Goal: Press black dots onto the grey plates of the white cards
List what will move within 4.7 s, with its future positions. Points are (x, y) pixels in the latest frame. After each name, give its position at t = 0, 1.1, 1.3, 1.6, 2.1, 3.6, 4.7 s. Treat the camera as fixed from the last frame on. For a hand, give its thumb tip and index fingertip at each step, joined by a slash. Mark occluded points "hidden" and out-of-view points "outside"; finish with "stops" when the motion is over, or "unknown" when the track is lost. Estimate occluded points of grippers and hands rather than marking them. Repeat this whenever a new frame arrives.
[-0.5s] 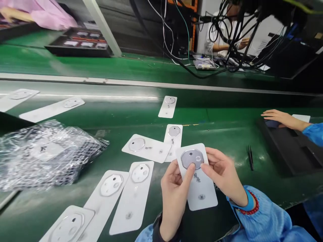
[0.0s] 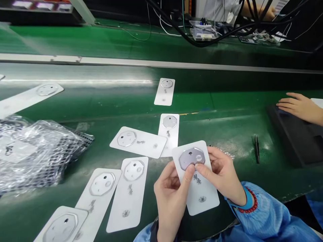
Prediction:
white card with grey plate: (196, 177) (194, 174) (194, 175) (194, 174) (169, 172) (208, 185) (208, 185)
clear sheet of black dots: hidden hidden hidden hidden (214, 169) (220, 160) (211, 159)
left hand: (194, 165)/(188, 161) (194, 166)/(191, 163) (194, 166)/(191, 162) (195, 165)/(191, 162) (162, 158)/(141, 143) (210, 166)/(212, 163) (199, 160)/(200, 158)
right hand: (196, 167)/(195, 153) (197, 165)/(194, 158) (197, 165)/(194, 157) (197, 166)/(193, 158) (207, 156)/(204, 146) (214, 161)/(213, 166) (217, 157)/(217, 162)

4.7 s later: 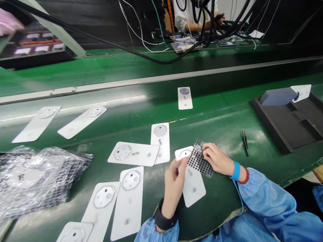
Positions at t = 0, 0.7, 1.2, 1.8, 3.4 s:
white card with grey plate: (191, 177) (193, 183) (195, 186) (196, 189) (190, 163)
clear sheet of black dots: (201, 159) (201, 147) stops
left hand: (188, 161)/(191, 159) (189, 180)/(187, 166) (189, 181)/(190, 170) (190, 179)/(190, 169) (183, 146)/(183, 148)
right hand: (206, 156)/(207, 161) (196, 169)/(193, 176) (193, 172)/(202, 173) (194, 173)/(205, 181) (199, 160)/(196, 146)

